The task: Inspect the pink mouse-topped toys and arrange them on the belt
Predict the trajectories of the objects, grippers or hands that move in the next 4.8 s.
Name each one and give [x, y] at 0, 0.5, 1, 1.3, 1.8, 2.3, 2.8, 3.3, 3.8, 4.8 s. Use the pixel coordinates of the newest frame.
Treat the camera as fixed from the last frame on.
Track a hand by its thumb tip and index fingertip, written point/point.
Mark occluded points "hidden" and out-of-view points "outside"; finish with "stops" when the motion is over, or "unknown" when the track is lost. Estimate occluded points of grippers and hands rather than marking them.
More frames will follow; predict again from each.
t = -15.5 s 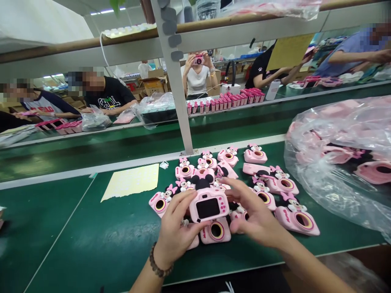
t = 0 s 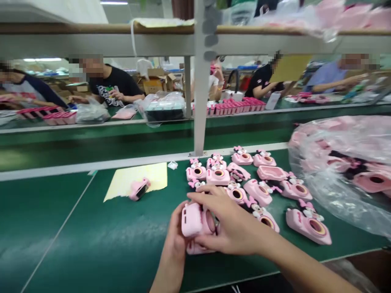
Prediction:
pink mouse-topped camera case: [197, 220] [172, 237] [158, 241] [162, 239] [163, 242] [215, 231] [226, 228] [225, 223] [219, 218] [227, 206]
pink toy camera: [139, 189] [139, 189] [138, 192] [139, 193] [160, 202] [243, 240] [244, 239] [238, 231] [228, 224] [224, 218]
left hand: [176, 234]/[182, 205] [147, 227]/[167, 216] [165, 248]/[149, 227] [164, 250]/[152, 229] [166, 253]/[153, 235] [218, 242]/[219, 218] [228, 245]/[229, 216] [234, 245]/[229, 214] [234, 242]/[223, 209] [232, 227]/[219, 201]
right hand: [203, 240]/[189, 200] [187, 212]/[182, 198] [152, 188]/[138, 182] [150, 190]/[143, 193] [166, 204]/[169, 202] [256, 236]/[241, 221] [254, 251]/[240, 221] [243, 243]/[232, 218] [235, 237]/[223, 218] [234, 222]/[237, 214]

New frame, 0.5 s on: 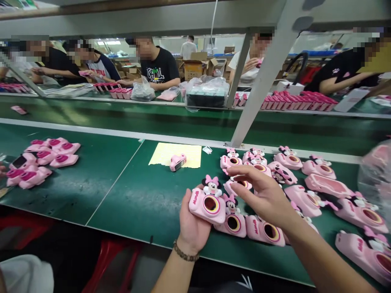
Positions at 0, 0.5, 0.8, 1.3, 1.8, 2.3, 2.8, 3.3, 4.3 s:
pink mouse-topped camera case: [208, 204] [191, 205] [193, 205] [195, 207] [251, 213] [262, 216] [261, 211] [255, 205] [267, 196]
pink toy camera: [178, 162] [176, 162] [176, 163] [200, 173] [288, 229] [281, 231] [274, 222] [264, 213] [262, 206]
left hand: [188, 188]/[204, 187] [195, 212]/[184, 191] [193, 214]/[186, 194] [197, 216]/[188, 199] [251, 224]/[260, 203] [260, 231]/[269, 206] [267, 232]/[268, 204] [268, 230]/[261, 198] [270, 216]/[261, 189]
right hand: [231, 186]/[227, 174] [188, 162]/[176, 153] [186, 163]/[179, 164] [206, 176]/[207, 176] [310, 229]/[287, 212] [293, 245]/[282, 213] [279, 235]/[271, 209] [270, 226]/[259, 205] [274, 213]/[277, 207]

